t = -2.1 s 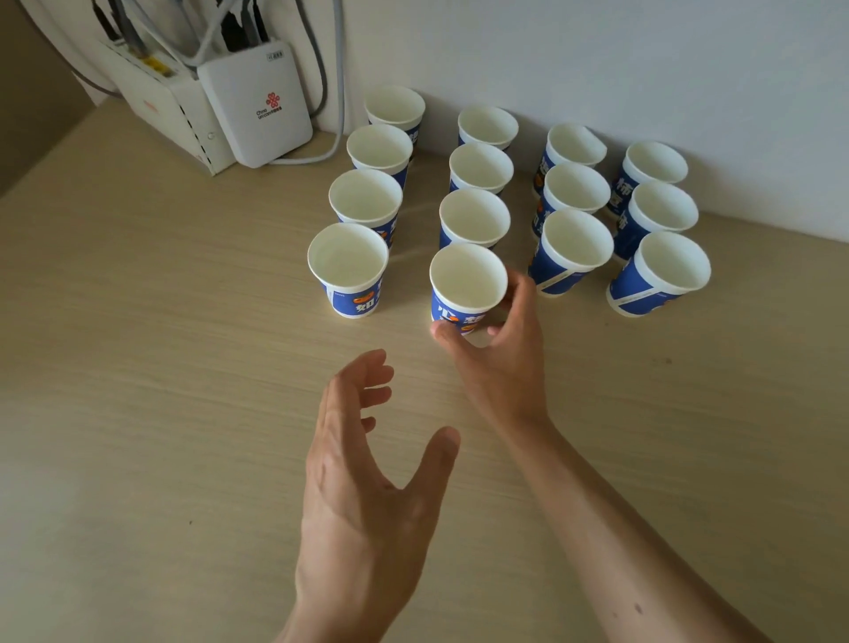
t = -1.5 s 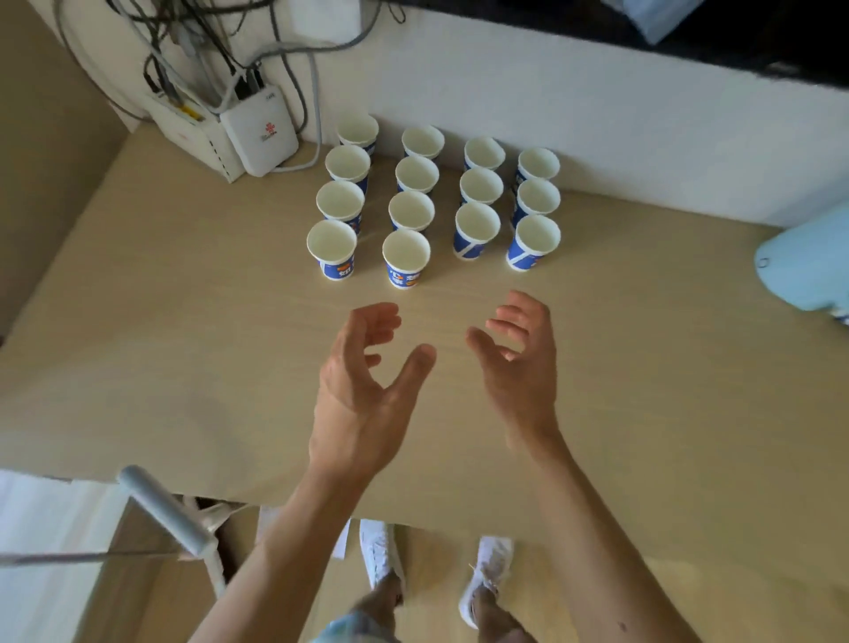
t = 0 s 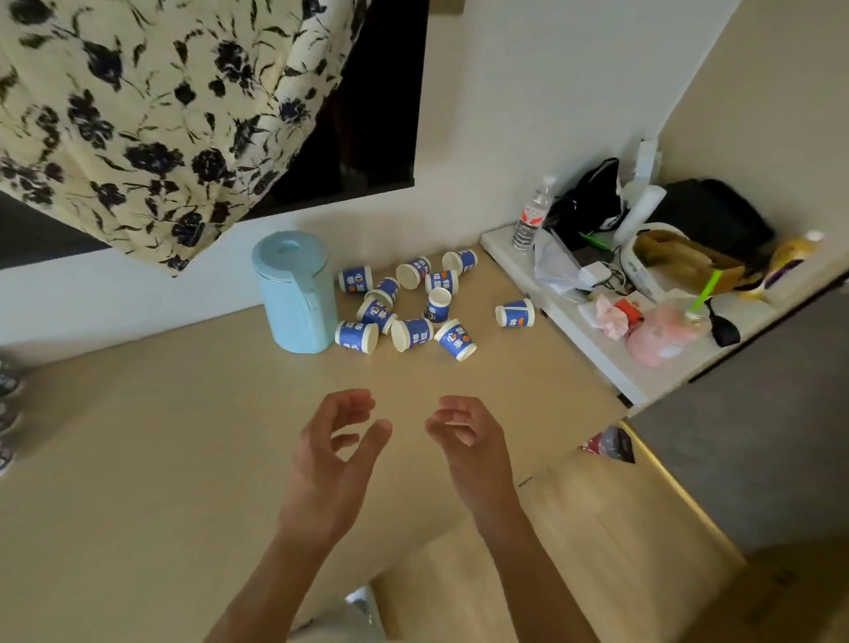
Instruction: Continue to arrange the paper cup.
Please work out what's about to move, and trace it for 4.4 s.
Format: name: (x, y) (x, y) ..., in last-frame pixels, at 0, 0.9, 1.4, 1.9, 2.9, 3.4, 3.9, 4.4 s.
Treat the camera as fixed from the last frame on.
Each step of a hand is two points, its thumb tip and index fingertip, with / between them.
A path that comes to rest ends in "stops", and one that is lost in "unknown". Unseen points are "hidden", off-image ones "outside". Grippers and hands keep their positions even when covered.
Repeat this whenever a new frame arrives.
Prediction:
blue and white paper cup: (455, 339) (454, 332) (453, 337) (442, 333) (261, 564) outside outside outside
blue and white paper cup: (411, 334) (411, 334) (411, 334) (411, 334) (319, 456) outside outside outside
left hand: (383, 423)/(374, 401) (455, 351)/(442, 345) (473, 345)/(437, 352) (450, 345)/(440, 345) (302, 520)/(267, 526) outside outside outside
right hand: (426, 426)/(436, 409) (443, 347)/(460, 319) (447, 350)/(445, 317) (438, 342)/(423, 304) (322, 485)/(313, 436) outside/(132, 629) outside outside

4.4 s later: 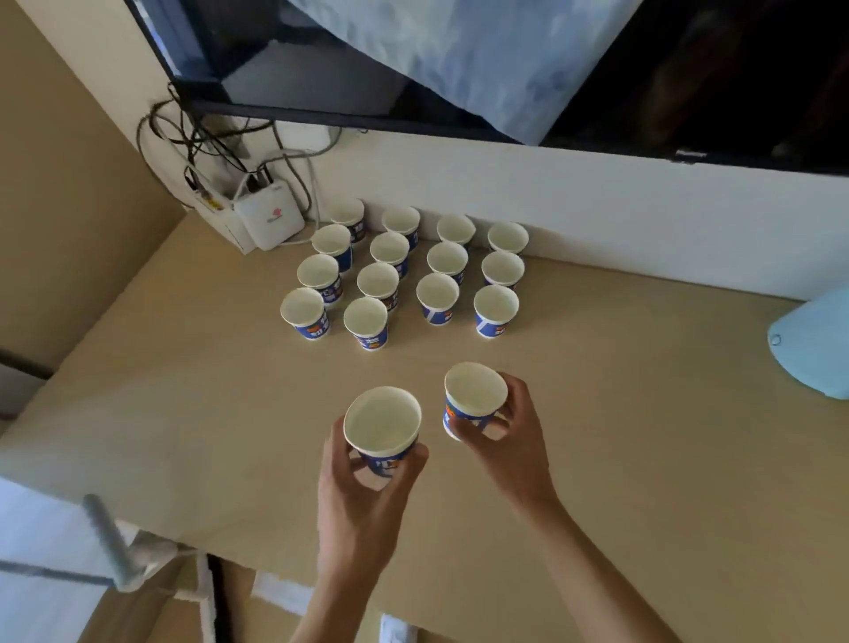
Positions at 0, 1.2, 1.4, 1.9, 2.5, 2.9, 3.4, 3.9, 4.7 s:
blue and white paper cup: (383, 430) (377, 405) (380, 397) (466, 382) (490, 354) stops
blue and white paper cup: (472, 399) (431, 334) stops
left hand: (424, 454)/(385, 416) (402, 430)/(379, 393) (405, 423)/(377, 385) (480, 409)/(462, 365) (468, 416)/(443, 372) (462, 419)/(438, 379) (485, 490)/(464, 429) outside outside
right hand: (450, 421)/(481, 382) (420, 354)/(445, 328) (444, 374)/(467, 338) (462, 409)/(476, 363) (475, 376)/(498, 345) (477, 369)/(502, 340) (519, 453)/(565, 415) outside outside

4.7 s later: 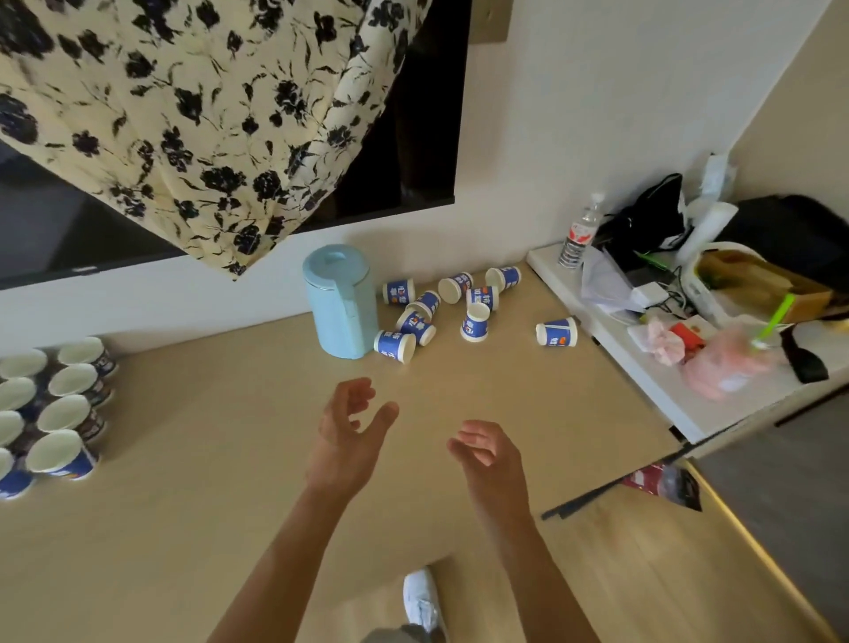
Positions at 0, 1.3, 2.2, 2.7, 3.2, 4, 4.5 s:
blue and white paper cup: (394, 346) (402, 360) (403, 383) (395, 379) (291, 457) outside outside
blue and white paper cup: (415, 326) (415, 326) (403, 323) (416, 347) (359, 389) outside outside
left hand: (391, 405)/(373, 384) (401, 386)/(399, 347) (424, 381)/(390, 387) (418, 377)/(384, 382) (324, 444)/(268, 456) outside outside
right hand: (448, 443)/(458, 428) (483, 365)/(484, 356) (411, 345)/(398, 313) (418, 358)/(416, 331) (353, 414)/(354, 374) outside/(24, 622) outside

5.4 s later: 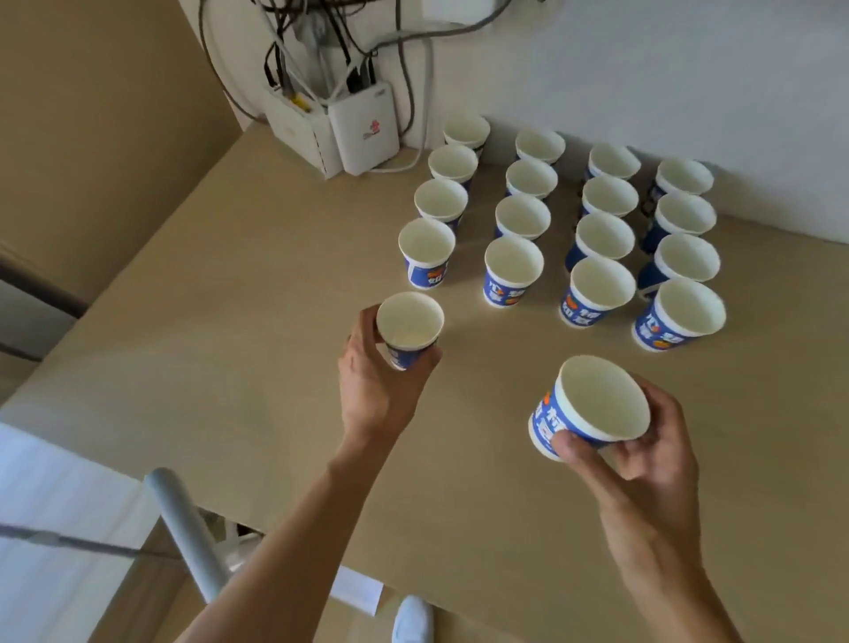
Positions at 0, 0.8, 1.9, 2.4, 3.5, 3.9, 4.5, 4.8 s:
blue and white paper cup: (409, 329) (408, 298) (417, 298) stops
blue and white paper cup: (588, 407) (529, 367) (510, 335) (500, 321) stops
left hand: (437, 349)/(399, 312) (430, 318)/(397, 281) (436, 371)/(373, 321) (431, 443)/(402, 397) (582, 541)/(565, 466) unknown
right hand: (561, 444)/(612, 378) (503, 401)/(548, 340) (479, 358)/(527, 316) (473, 343)/(513, 309) (687, 508)/(775, 466) outside unknown

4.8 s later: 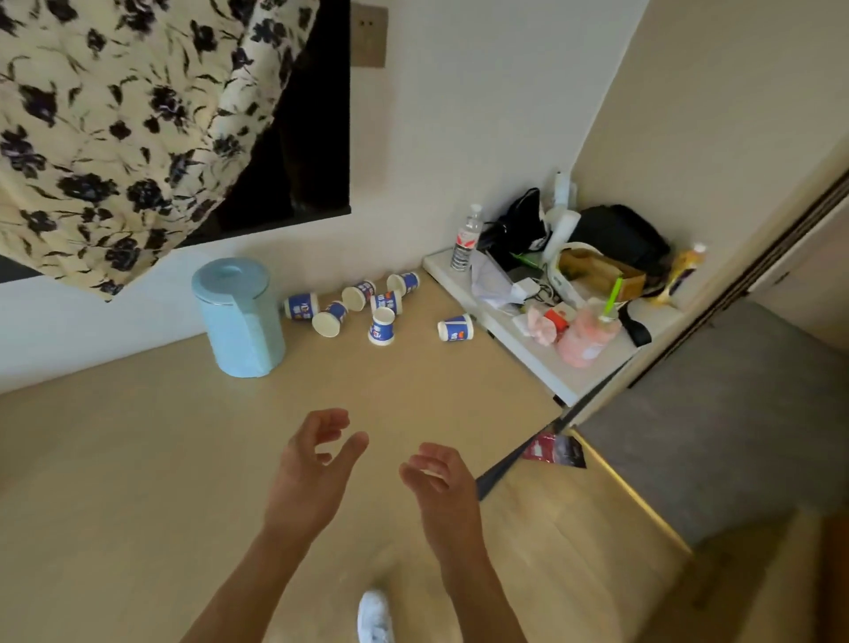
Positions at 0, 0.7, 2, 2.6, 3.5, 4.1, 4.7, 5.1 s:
blue and white paper cup: (456, 329) (456, 329) (414, 347) (396, 372) (316, 465) outside outside outside
blue and white paper cup: (382, 326) (382, 326) (382, 326) (384, 330) (344, 396) (172, 592) outside outside
left hand: (361, 435)/(352, 419) (427, 323)/(415, 318) (461, 342)/(423, 315) (431, 351)/(405, 335) (363, 429)/(321, 439) outside outside outside
right hand: (400, 467)/(414, 450) (441, 336)/(448, 320) (441, 339)/(413, 313) (402, 331)/(373, 316) (361, 394)/(331, 391) (195, 632)/(157, 586) outside outside

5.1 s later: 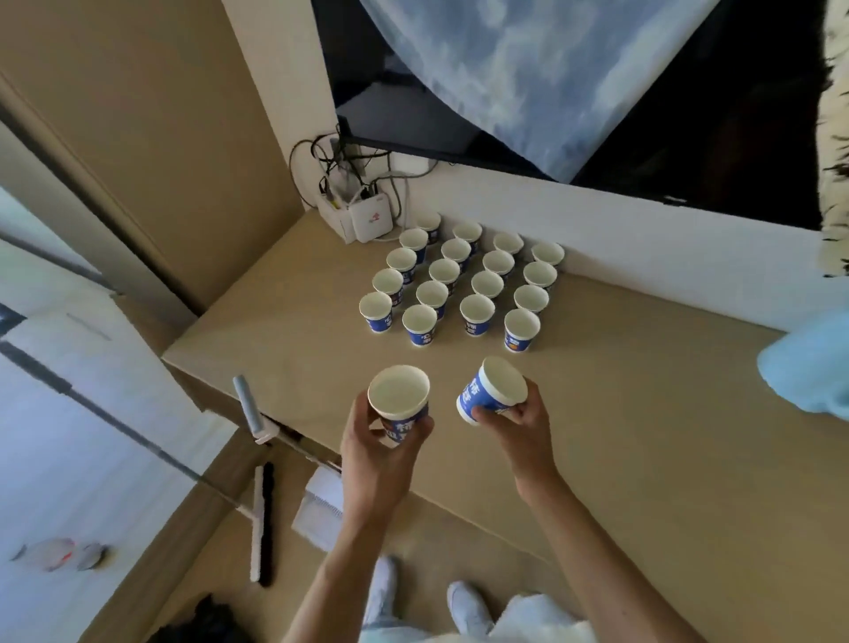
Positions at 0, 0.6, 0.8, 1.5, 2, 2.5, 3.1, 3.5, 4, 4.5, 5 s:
blue and white paper cup: (399, 400) (397, 347) (404, 356) (407, 362) (423, 365) (480, 370) (508, 359) stops
blue and white paper cup: (491, 390) (463, 352) (467, 343) stops
left hand: (431, 420)/(397, 390) (414, 375)/(401, 347) (420, 384)/(408, 355) (422, 386)/(411, 356) (437, 389)/(426, 358) (489, 394)/(486, 360) (472, 410)/(466, 374) (475, 414)/(471, 378) (472, 423)/(467, 388) (554, 392)/(546, 357) outside/(832, 499)
right hand: (474, 414)/(496, 381) (446, 364)/(471, 344) (451, 356)/(474, 338) (452, 355)/(472, 334) (468, 373)/(495, 346) (475, 392)/(492, 359) (497, 375)/(519, 355) (497, 374)/(519, 354) (498, 399)/(533, 378) (630, 424)/(680, 419) outside

